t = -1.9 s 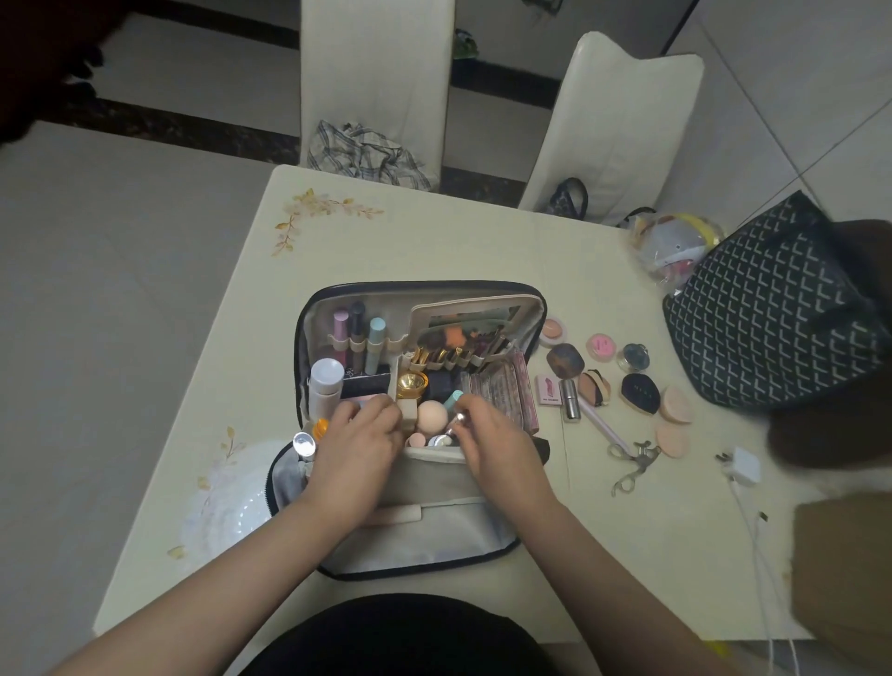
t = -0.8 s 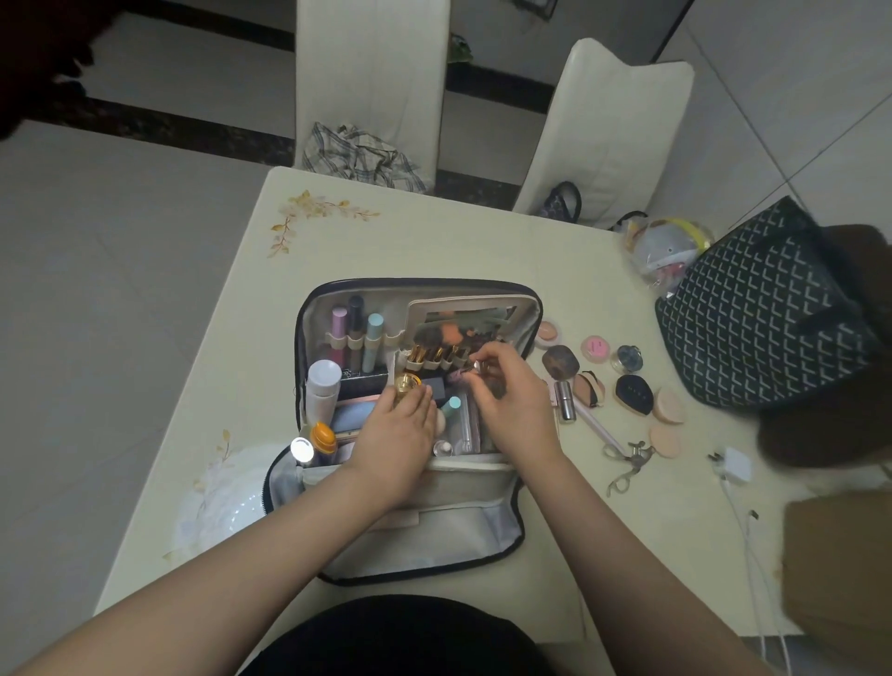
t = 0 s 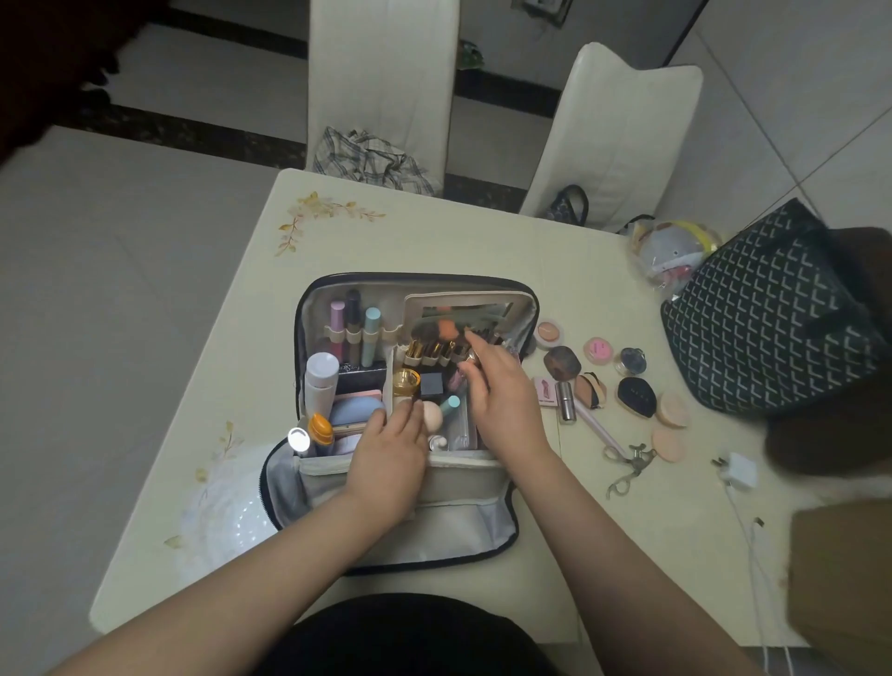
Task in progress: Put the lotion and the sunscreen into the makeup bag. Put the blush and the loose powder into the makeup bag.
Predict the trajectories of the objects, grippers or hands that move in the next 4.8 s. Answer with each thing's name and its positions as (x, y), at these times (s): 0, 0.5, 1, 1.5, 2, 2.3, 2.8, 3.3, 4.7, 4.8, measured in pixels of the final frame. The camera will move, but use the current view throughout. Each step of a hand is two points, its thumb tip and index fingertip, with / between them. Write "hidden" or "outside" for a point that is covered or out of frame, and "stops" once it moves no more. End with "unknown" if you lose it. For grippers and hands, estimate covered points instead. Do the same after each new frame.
pink tube with silver cap: (460, 375) (471, 391) (453, 417) (449, 419) (443, 428) stops
pink square blush case: (546, 392) (546, 392) (546, 392) (546, 392) (546, 392) (546, 392) (541, 391) (572, 380) (364, 375) (368, 374)
left hand: (416, 458)/(418, 411) (385, 488)/(402, 464) (408, 484)/(426, 448) (414, 499)/(436, 462) (410, 487)/(423, 462) (395, 511)/(420, 453) (404, 525)/(420, 446) (487, 459)/(459, 419) (342, 442)/(346, 404) (337, 461)/(347, 404)
right hand: (467, 363)/(466, 332) (481, 372)/(478, 353) (456, 415)/(454, 402) (448, 420)/(450, 412) (453, 435)/(450, 430) (522, 409)/(511, 404) (550, 399)/(539, 382) (553, 390)/(567, 357) (527, 377)/(521, 377) (576, 385)/(570, 386)

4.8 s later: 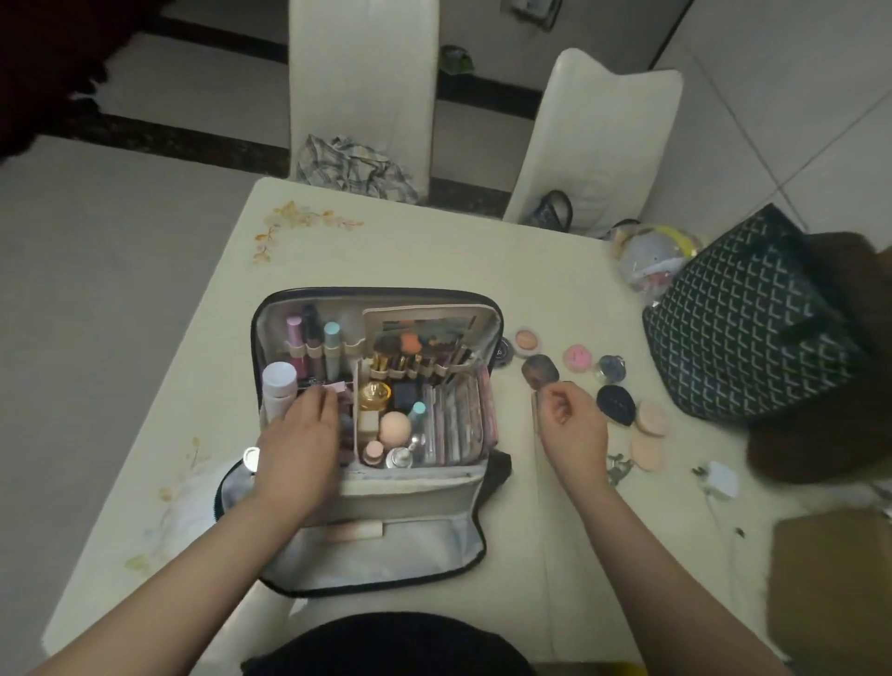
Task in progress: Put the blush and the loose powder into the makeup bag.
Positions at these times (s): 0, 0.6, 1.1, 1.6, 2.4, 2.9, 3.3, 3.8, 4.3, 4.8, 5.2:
dark brown rounded compact: (539, 369) (536, 367) (540, 378) (335, 390) stops
black round powder compact: (502, 353) (502, 353) (502, 353) (502, 353) (502, 353) (502, 353) (490, 347) (486, 349) (532, 347) (383, 391) (327, 412)
left hand: (302, 478)/(314, 419) (328, 469)/(335, 408) (345, 438)/(353, 381) (338, 475)/(344, 442) (326, 524)/(326, 461) (414, 460)/(365, 398) (417, 461)/(364, 399) (419, 460)/(365, 399) (414, 463)/(368, 401) (375, 486)/(364, 421) (342, 551)/(337, 473)
right hand: (547, 396)/(541, 398) (527, 384)/(540, 368) (552, 371)/(532, 363) (334, 397)/(333, 376) (363, 403)/(356, 386) (520, 376)/(515, 359) (487, 353)/(485, 339) (475, 362)/(480, 351) (517, 349)/(505, 341) (381, 393)/(382, 382) (334, 423)/(331, 400)

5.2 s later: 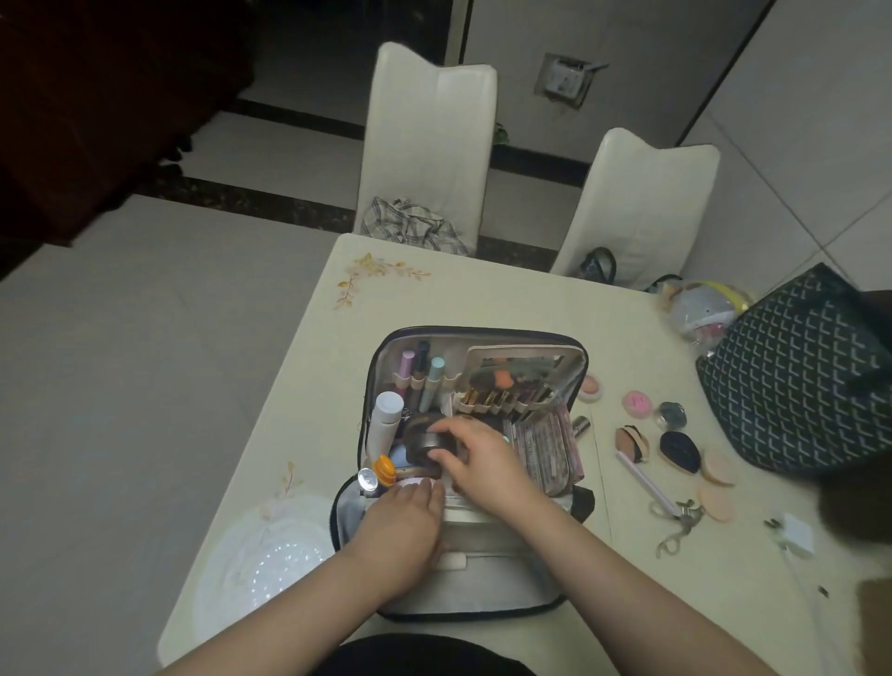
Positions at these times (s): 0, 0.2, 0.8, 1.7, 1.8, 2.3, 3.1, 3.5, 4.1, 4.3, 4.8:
small clear loose powder jar: (670, 415) (670, 415) (670, 415) (674, 414) (670, 410) (677, 402) (492, 439) (418, 452) (431, 452) (421, 449) (436, 460)
left hand: (439, 575)/(430, 500) (425, 608)/(417, 528) (448, 536)/(443, 455) (610, 484)/(593, 430) (606, 485)/(584, 435) (584, 511)/(564, 477) (484, 468)/(469, 440) (397, 470)/(393, 458) (416, 502)/(419, 465) (449, 554)/(445, 484) (538, 490)/(509, 426)
right hand: (434, 450)/(430, 428) (433, 450)/(432, 431) (495, 440)/(495, 440) (673, 429)/(673, 417) (664, 421)/(666, 403) (668, 408)/(669, 390) (503, 455)/(504, 432) (424, 458)/(427, 445) (458, 455)/(448, 442) (531, 431)/(524, 423) (584, 407)/(600, 386)

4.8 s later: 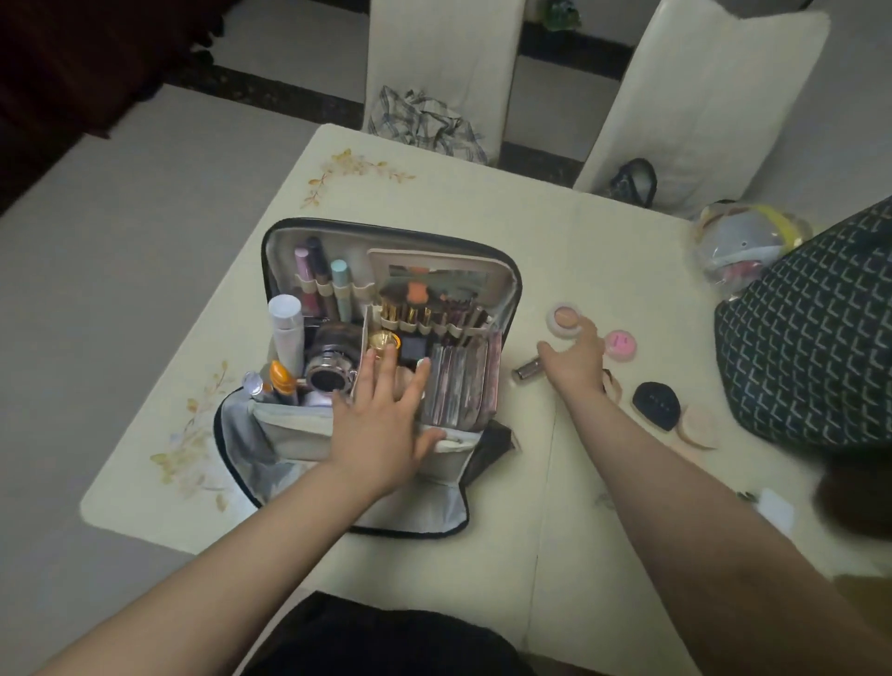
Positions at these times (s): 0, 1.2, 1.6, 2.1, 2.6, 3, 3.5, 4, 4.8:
small clear loose powder jar: (329, 374) (329, 374) (318, 391) (311, 392) (307, 390) (300, 391) (295, 396) (308, 390) (319, 396)
round peach blush with white base: (564, 319) (401, 367) (340, 366) (328, 367) (327, 371) (324, 370) (324, 380) (330, 370) (333, 362)
left hand: (444, 421)/(426, 349) (302, 434)/(323, 391) (319, 423)/(291, 411) (311, 418)/(293, 398) (294, 398)/(288, 374) (305, 384)/(304, 360) (298, 378)/(305, 370) (292, 411)/(281, 395) (303, 405)/(290, 403)
right hand: (543, 341)/(571, 320) (398, 375)/(399, 360) (342, 378)/(348, 359) (345, 380)/(345, 355) (333, 381)/(345, 351) (338, 379)/(336, 356) (322, 388)/(328, 366) (335, 370)/(345, 352) (363, 395)/(367, 360)

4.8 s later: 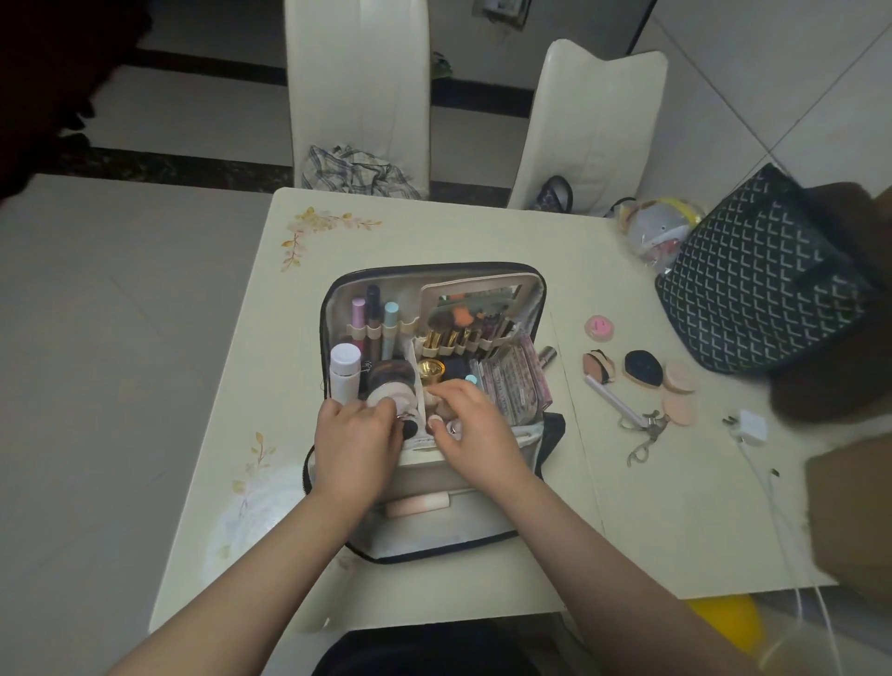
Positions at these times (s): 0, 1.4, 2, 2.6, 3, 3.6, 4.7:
small clear loose powder jar: (407, 426) hidden hidden hidden hidden hidden (395, 411)
round bright pink blush pot: (599, 328) (593, 328) (595, 357) (413, 415) (409, 427) (391, 427) (407, 425)
left hand: (378, 445)/(376, 443) (492, 431)/(425, 410) (458, 451)/(425, 444) (379, 444)/(366, 434) (367, 459)/(379, 438) (370, 437)/(358, 419) (403, 453)/(391, 415)
right hand: (435, 419)/(427, 387) (602, 347)/(588, 329) (584, 360)/(581, 341) (417, 423)/(406, 401) (415, 432)/(400, 409) (405, 425)/(404, 400) (416, 431)/(407, 405)

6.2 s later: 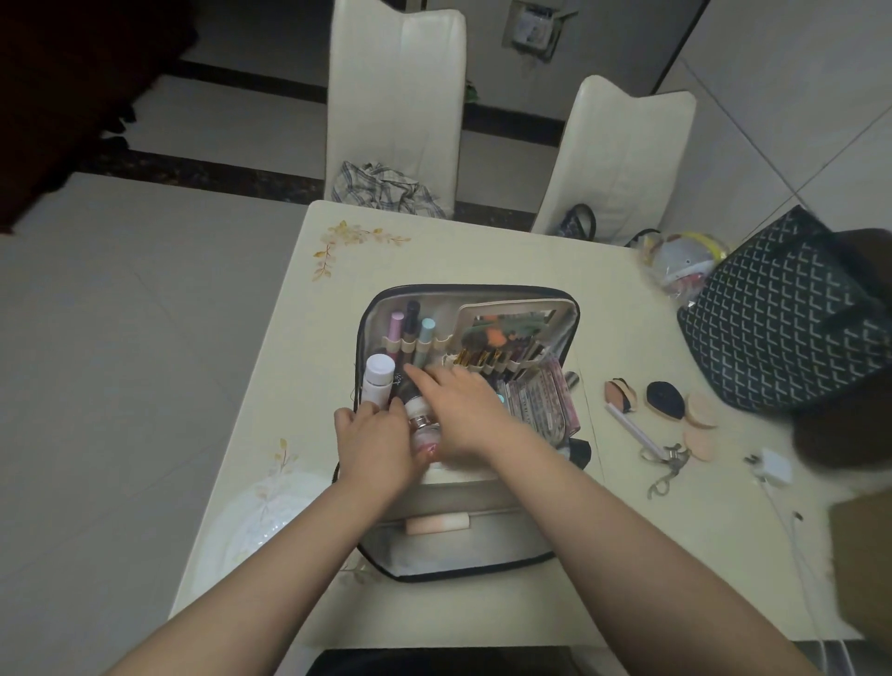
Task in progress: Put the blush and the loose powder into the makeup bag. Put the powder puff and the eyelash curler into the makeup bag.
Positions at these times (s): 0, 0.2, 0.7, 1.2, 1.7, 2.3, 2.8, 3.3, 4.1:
slim pale pink makeup pen: (637, 431) (637, 431) (637, 431) (637, 431) (637, 431) (637, 431) (635, 425) (642, 402) (416, 395)
left hand: (434, 432)/(404, 412) (434, 433)/(405, 400) (427, 435)/(400, 402) (436, 436)/(402, 405) (431, 451)/(419, 421) (544, 474)/(530, 437) (580, 504)/(562, 426) (582, 491)/(571, 414) (405, 460)/(404, 460)
right hand: (423, 445)/(409, 356) (425, 452)/(409, 362) (416, 455)/(414, 359) (421, 440)/(421, 381) (445, 448)/(430, 399) (615, 442)/(601, 432) (655, 444)/(650, 438) (655, 420)/(655, 411) (427, 389)/(418, 353)

